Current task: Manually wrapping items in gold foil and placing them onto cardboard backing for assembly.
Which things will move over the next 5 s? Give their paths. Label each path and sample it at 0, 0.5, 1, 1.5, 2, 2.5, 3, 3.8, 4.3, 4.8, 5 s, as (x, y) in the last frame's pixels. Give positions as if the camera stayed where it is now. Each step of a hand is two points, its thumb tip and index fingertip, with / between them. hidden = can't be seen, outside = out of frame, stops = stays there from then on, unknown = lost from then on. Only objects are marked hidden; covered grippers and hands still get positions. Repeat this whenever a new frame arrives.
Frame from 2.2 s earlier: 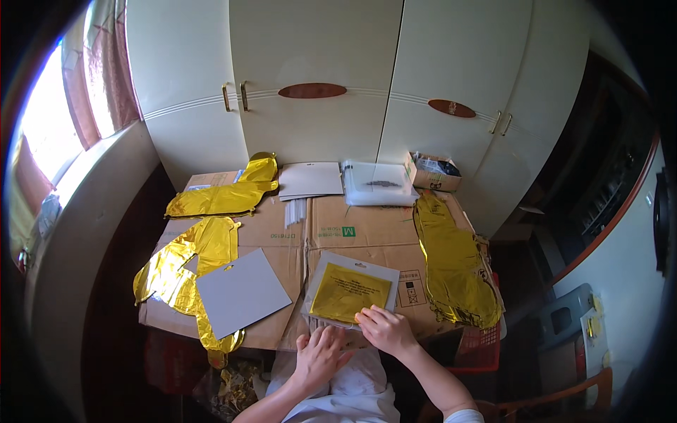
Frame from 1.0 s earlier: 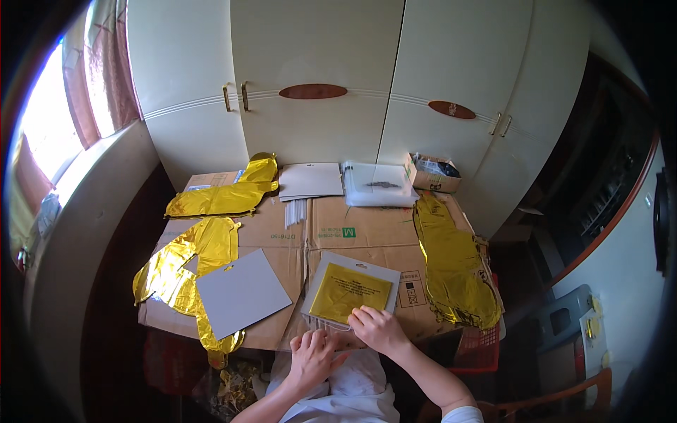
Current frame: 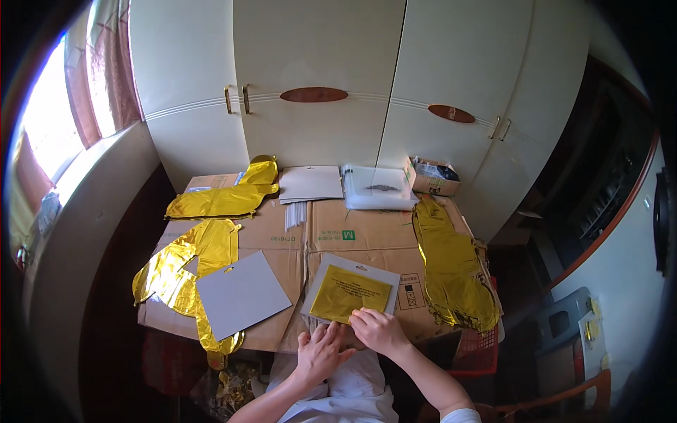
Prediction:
left hand: (354, 352)/(342, 325) (365, 348)/(346, 319) (364, 339)/(341, 314) (346, 351)/(331, 327) (350, 345)/(332, 324) (364, 343)/(343, 326) (352, 352)/(333, 325) (363, 348)/(349, 330) (311, 301)/(308, 292) (287, 230)/(274, 225) (286, 226)/(275, 222)
right hand: (358, 324)/(358, 322) (358, 323)/(357, 318) (356, 326)/(357, 318) (358, 325)/(355, 319) (357, 324)/(357, 320) (357, 324)/(358, 320) (358, 323)/(358, 320) (357, 327)/(356, 319) (356, 330)/(356, 322) (356, 330)/(359, 320) (344, 327)/(346, 315)

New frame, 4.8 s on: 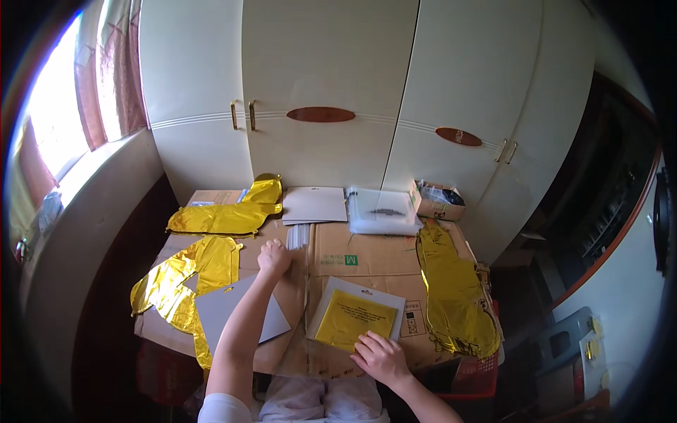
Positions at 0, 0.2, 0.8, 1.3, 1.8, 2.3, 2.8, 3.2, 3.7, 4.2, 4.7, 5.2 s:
translucent plastic straw: hidden hidden (288, 241) (297, 259) (325, 347) (320, 323) hidden hidden hidden hidden hidden hidden
left hand: (289, 252)/(276, 245) (288, 247)/(277, 242) (289, 249)/(279, 247) (289, 273)/(283, 271) (306, 362)/(303, 358) (313, 345)/(306, 344) (309, 349)/(308, 345) (321, 358)/(317, 356) (304, 384)/(303, 378) (315, 388)/(321, 383) (306, 380)/(320, 369) (307, 379)/(318, 371)
right hand: (355, 356)/(359, 346) (343, 352)/(346, 341) (345, 345)/(347, 341) (348, 341)/(351, 339) (347, 341)/(350, 338) (342, 343)/(345, 340) (343, 349)/(346, 346) (352, 355)/(351, 349) (325, 380)/(327, 375) stops

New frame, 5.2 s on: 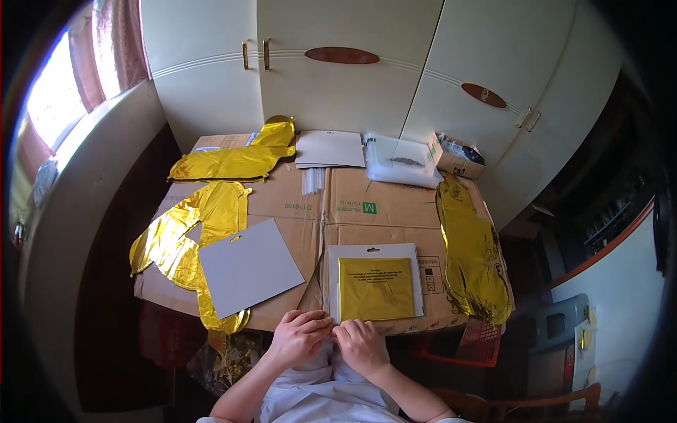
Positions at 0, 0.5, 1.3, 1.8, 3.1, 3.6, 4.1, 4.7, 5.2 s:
thin adhesive liner strip: hidden (356, 339) (416, 363) (328, 387) hidden hidden hidden hidden hidden
left hand: (318, 338)/(330, 329) (318, 337)/(333, 328) (336, 366)/(345, 349) (324, 388)/(322, 371) (227, 353)/(213, 341) (234, 364)/(229, 360) (323, 344)/(327, 335) (319, 343)/(326, 339) (327, 336)/(326, 335)
right hand: (335, 336)/(336, 332) (362, 342)/(365, 342) (416, 368)/(417, 367) (350, 381)/(343, 383) (408, 322)/(410, 309) (407, 318)/(404, 311) (399, 340)/(409, 319) (407, 342)/(411, 332) (406, 333)/(416, 326)

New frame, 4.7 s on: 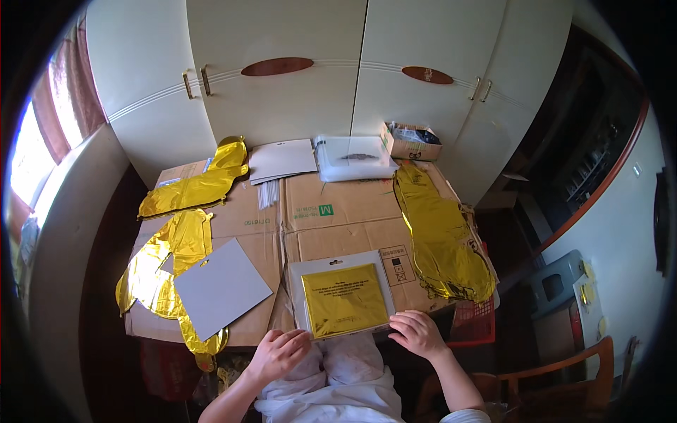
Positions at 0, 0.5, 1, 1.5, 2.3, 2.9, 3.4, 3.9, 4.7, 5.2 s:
clear bag with gold foil balloon and backing card: (343, 297) (341, 295) (340, 294) (340, 293) (341, 290) (342, 288) (344, 289) (343, 289) (344, 276) (336, 270)
left hand: (301, 351)/(306, 345) (307, 342)/(305, 342) (307, 337)/(302, 341) (306, 334)/(301, 338) (302, 325)/(294, 331) (291, 316)/(285, 320) (349, 353)/(338, 321) (338, 352)/(334, 320) (310, 314)/(273, 277) (295, 286)/(290, 265)
right hand: (391, 336)/(391, 325) (387, 326)/(394, 318) (383, 323)/(394, 313) (384, 315)/(393, 310) (375, 326)/(369, 315) (375, 327)/(370, 314) (379, 328)/(371, 315) (391, 322)/(387, 310) (391, 264)/(387, 255) (379, 277)/(375, 256)

